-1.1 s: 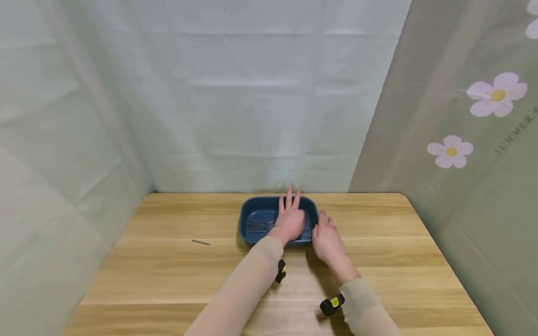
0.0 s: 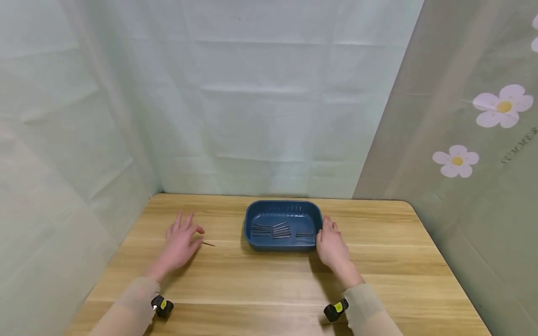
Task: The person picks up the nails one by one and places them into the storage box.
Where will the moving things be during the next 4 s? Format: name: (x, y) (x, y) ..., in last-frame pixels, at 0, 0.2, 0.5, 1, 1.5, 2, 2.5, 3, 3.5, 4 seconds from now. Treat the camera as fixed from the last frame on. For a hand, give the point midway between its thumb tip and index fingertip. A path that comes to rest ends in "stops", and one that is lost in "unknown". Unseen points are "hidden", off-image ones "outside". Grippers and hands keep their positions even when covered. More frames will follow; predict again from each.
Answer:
thin dark metal nail: (206, 244) (206, 244) (206, 244) (207, 245) (208, 246) (207, 244) (208, 238) (229, 229) (261, 227) (291, 227)
left hand: (194, 239) (193, 243) (195, 246) (195, 247) (194, 248) (193, 247) (196, 240) (217, 233) (249, 232) (279, 230)

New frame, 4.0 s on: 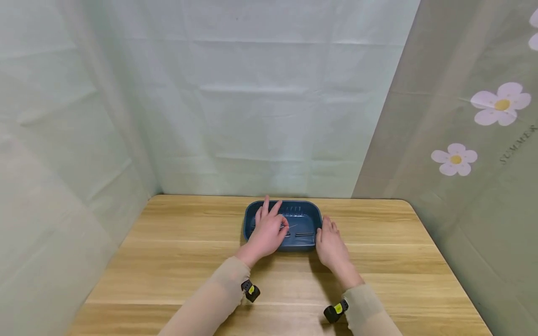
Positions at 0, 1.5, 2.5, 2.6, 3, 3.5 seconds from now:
thin dark metal nail: (290, 227) hidden (304, 230) stops
left hand: (278, 230) (293, 231) (189, 235) (179, 239) (171, 239) (171, 234)
right hand: (314, 224) (313, 223) (351, 243) (355, 247) (352, 245) (350, 244)

